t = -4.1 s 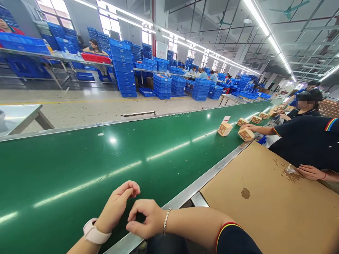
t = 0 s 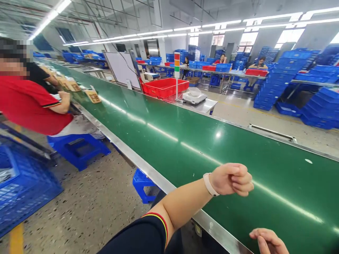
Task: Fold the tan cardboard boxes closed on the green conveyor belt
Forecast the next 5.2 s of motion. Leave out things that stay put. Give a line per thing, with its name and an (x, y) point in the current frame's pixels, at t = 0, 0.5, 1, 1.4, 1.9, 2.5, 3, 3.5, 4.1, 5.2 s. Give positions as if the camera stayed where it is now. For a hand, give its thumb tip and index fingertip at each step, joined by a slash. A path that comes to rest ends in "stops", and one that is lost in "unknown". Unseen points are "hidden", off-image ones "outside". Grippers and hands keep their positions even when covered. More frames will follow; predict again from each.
left hand: (242, 171)/(231, 176) (238, 173)/(226, 176) (238, 176)/(226, 178) (251, 188)/(237, 184) (257, 195)/(241, 189) (254, 194)/(239, 188) (258, 227)/(248, 229) (246, 247)/(233, 243) (244, 233)/(230, 224) (256, 252)/(248, 229)

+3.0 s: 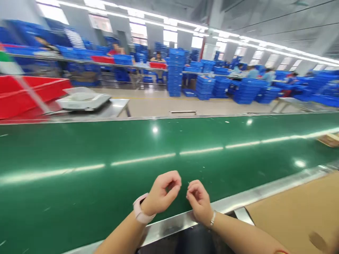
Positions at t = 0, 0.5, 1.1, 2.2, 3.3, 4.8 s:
left hand: (181, 184)/(178, 191) (183, 201)/(177, 207) (180, 194)/(172, 197) (187, 199)/(183, 188) (184, 192)/(177, 184) (181, 194)/(179, 183)
right hand: (189, 192)/(190, 194) (191, 191)/(192, 190) (189, 192)/(188, 190) (184, 210)/(183, 205) (185, 207)/(183, 203) (187, 202)/(186, 199)

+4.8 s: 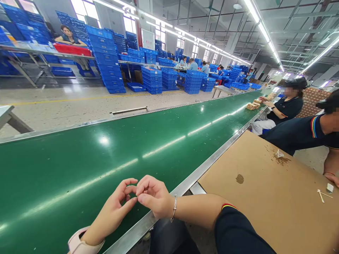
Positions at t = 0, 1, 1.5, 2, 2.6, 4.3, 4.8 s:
left hand: (137, 194)/(135, 184) (136, 182)/(134, 170) (128, 191)/(123, 185) unknown
right hand: (137, 199)/(139, 197) (148, 182)/(149, 184) (122, 213)/(133, 203) (112, 229)/(121, 222) (111, 230)/(120, 223) (115, 228)/(120, 221) (116, 228)/(121, 221)

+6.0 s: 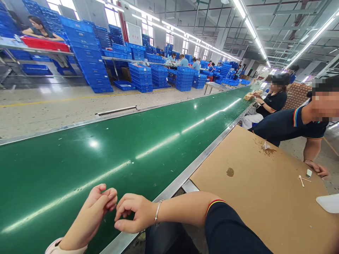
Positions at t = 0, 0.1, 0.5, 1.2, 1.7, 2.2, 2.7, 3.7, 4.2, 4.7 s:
tan cardboard box: hidden hidden hidden (12, 239) (12, 239) (12, 239) (12, 239) (12, 239) (12, 239) (126, 162)
left hand: (115, 193)/(104, 191) (115, 195)/(106, 191) (104, 200)/(90, 193) (113, 194)/(104, 186) (122, 198)/(119, 191) (129, 200)/(131, 198) (130, 203)/(132, 202) (128, 204)/(129, 209) (126, 201)/(133, 204) (118, 170)/(121, 156)
right hand: (107, 232)/(118, 222) (108, 232)/(118, 222) (108, 233)/(118, 223) (110, 228)/(118, 216) (119, 209)/(126, 204) (132, 177)/(135, 181) (130, 179)/(134, 182) (129, 180)/(130, 183) (129, 181)/(131, 181) (139, 171)/(137, 152)

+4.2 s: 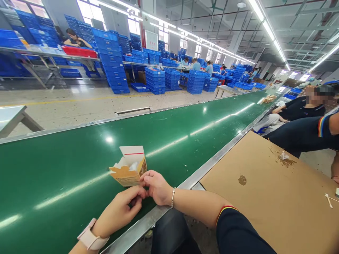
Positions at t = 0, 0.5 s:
tan cardboard box: (130, 169) (143, 159)
left hand: (139, 196)/(144, 200) (133, 166)/(136, 153)
right hand: (143, 178)/(143, 178) (151, 169)/(151, 151)

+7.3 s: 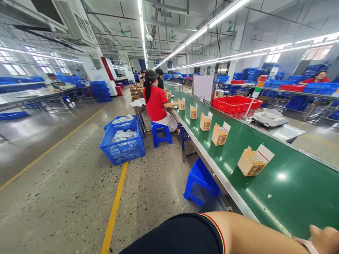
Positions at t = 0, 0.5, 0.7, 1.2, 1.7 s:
tan cardboard box: (252, 162) (252, 162) (252, 162) (292, 194) (303, 212)

